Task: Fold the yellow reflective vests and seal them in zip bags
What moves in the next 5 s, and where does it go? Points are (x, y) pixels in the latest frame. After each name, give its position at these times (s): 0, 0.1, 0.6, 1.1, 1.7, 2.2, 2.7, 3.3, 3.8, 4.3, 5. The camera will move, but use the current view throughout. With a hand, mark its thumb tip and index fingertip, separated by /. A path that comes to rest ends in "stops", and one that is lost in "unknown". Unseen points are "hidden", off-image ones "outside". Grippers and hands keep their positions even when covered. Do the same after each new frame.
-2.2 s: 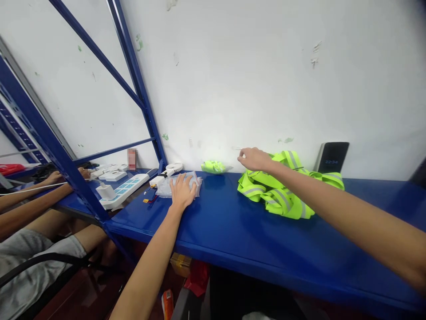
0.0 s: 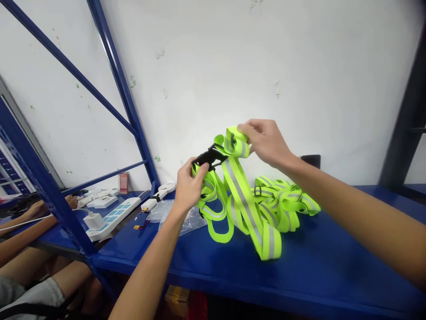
yellow reflective vest with black buckle: (234, 191) (234, 195) (238, 226) (238, 225) (235, 219) (237, 208) (236, 203) (236, 210) (237, 217) (240, 218) (240, 215)
left hand: (208, 164)/(208, 163) (207, 161)/(206, 162) (211, 165)/(221, 167) (226, 173)/(210, 147) (213, 168)/(209, 166) (200, 156)/(216, 153) (222, 154)/(222, 143) (219, 163)/(219, 163) (224, 173)/(223, 169) (230, 178)/(228, 179) (225, 174)/(226, 175)
right hand: (237, 127)/(241, 139) (246, 120)/(248, 140) (233, 171)/(225, 154) (235, 160)/(223, 158) (239, 153)/(226, 163) (238, 144)/(227, 139) (229, 149)/(231, 120) (230, 155)/(224, 137) (236, 163)/(235, 152) (243, 176)/(240, 157) (240, 178)/(245, 148)

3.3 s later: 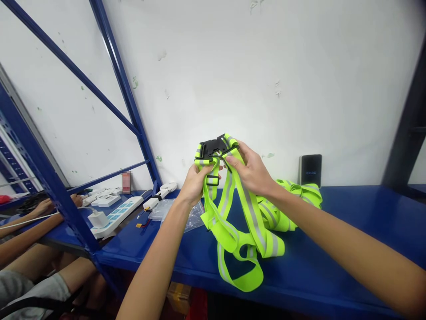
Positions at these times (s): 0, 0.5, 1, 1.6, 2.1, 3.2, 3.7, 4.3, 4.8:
yellow reflective vest with black buckle: (233, 209) (234, 215) (238, 217) (237, 213) (236, 222) (239, 220) (241, 231) (242, 232) (243, 228)
left hand: (217, 163)/(217, 163) (222, 172)/(222, 168) (229, 178)/(227, 178) (223, 174)/(224, 174) (231, 179)/(231, 176) (225, 179)/(228, 175) (227, 179)/(233, 182) (225, 184)/(236, 185) (236, 192)/(229, 180)
right hand: (227, 155)/(222, 137) (234, 163)/(234, 152) (242, 176)/(238, 157) (238, 177)/(244, 148) (237, 177)/(235, 173) (238, 181)/(234, 177) (244, 186)/(238, 179) (244, 195)/(249, 176) (247, 194)/(246, 177)

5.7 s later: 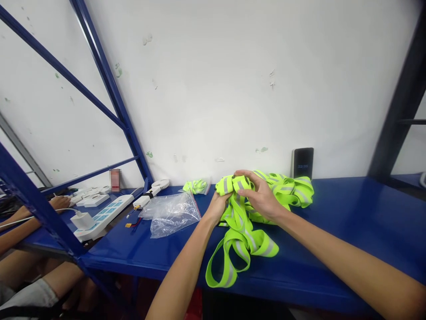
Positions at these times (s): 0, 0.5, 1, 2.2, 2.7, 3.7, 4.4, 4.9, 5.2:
yellow reflective vest with black buckle: (238, 222) (233, 219) (237, 219) (233, 216) (228, 215) (231, 205) (221, 239) (224, 253) (217, 255)
left hand: (235, 191)/(233, 180) (236, 202)/(237, 191) (237, 199)/(238, 190) (231, 228)/(231, 218) (211, 214)/(217, 211) (245, 217)/(230, 187) (203, 281)/(213, 249) (208, 270)/(216, 245) (229, 263)/(226, 254)
right hand: (239, 191)/(237, 175) (240, 198)/(235, 193) (238, 196)/(234, 180) (242, 183)/(236, 164) (243, 187)/(236, 168) (225, 175)/(232, 162) (242, 228)/(220, 230) (242, 267)/(223, 243) (238, 278)/(227, 245)

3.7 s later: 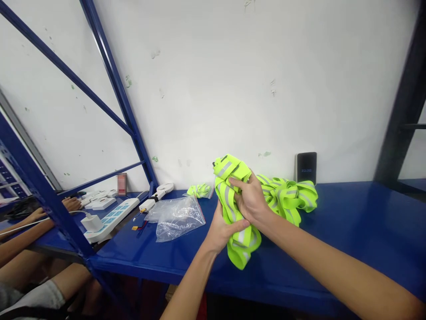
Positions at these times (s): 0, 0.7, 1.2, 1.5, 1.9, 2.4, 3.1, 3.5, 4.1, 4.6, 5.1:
yellow reflective vest with black buckle: (235, 207) (226, 241) (229, 255) (222, 256) (218, 251) (234, 246) (240, 249) (235, 247) (237, 247) (235, 244) (231, 233)
left hand: (249, 219)/(234, 190) (209, 281)/(218, 250) (213, 271)/(221, 247) (234, 264)/(231, 255) (232, 251)/(239, 252) (226, 253)/(216, 222) (236, 236)/(235, 242) (233, 227)/(227, 234) (227, 223)/(226, 224) (221, 214)/(221, 214) (235, 233)/(223, 205)
right hand: (230, 178)/(236, 166) (246, 230)/(224, 232) (246, 269)/(228, 245) (243, 280)/(232, 247) (227, 276)/(223, 240) (244, 237)/(244, 244) (241, 225)/(234, 229) (232, 253)/(226, 226) (249, 273)/(225, 227) (243, 256)/(238, 240) (237, 242)/(235, 231)

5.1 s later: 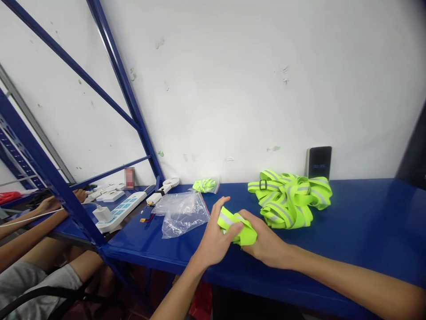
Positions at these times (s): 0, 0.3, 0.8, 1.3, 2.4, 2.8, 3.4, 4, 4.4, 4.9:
yellow reflective vest with black buckle: (238, 228) (235, 231) (232, 222) (230, 222) (240, 238) (248, 240) (247, 228) (235, 205) (235, 201) (235, 206)
clear zip bag with red seal: (184, 215) (184, 215) (184, 215) (184, 215) (184, 215) (184, 215) (184, 221) (208, 215) stops
left hand: (241, 228)/(229, 200) (238, 225)/(234, 206) (231, 213)/(228, 207) (231, 216)/(229, 214) (238, 219)/(247, 216) (238, 216)/(253, 219) (195, 208)/(207, 202) (214, 229)/(212, 199) (225, 230)/(215, 192) (232, 224)/(222, 190)
right hand: (243, 237)/(242, 226) (243, 243)/(227, 221) (234, 222)/(231, 196) (231, 223)/(227, 193) (233, 240)/(231, 236) (247, 246)/(241, 248) (248, 219)/(254, 227) (239, 190)/(241, 196) (240, 182)/(246, 190) (238, 187)/(242, 194)

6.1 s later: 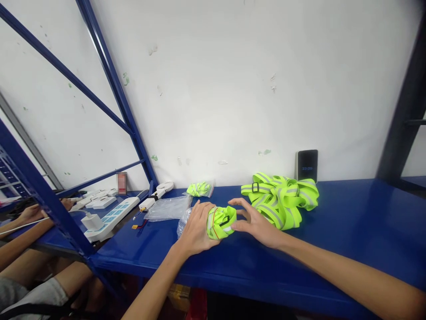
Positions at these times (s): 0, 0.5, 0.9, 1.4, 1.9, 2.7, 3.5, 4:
yellow reflective vest with black buckle: (221, 222) (221, 232) (210, 232) (211, 242) (210, 244) stops
clear zip bag with red seal: (198, 224) (202, 230) (206, 233) (212, 240) stops
left hand: (218, 236)/(217, 210) (229, 253)/(227, 219) (230, 245)/(231, 227) (218, 207)/(222, 197) (230, 215)/(222, 227) (231, 212)/(228, 219) (222, 208)/(219, 217) (223, 210)/(220, 220)
right hand: (233, 228)/(229, 207) (226, 229)/(234, 228) (228, 251)/(221, 251) (232, 226)/(219, 234) (230, 234)/(237, 243) (234, 250)/(251, 265) (229, 225)/(229, 213) (225, 220)/(228, 225)

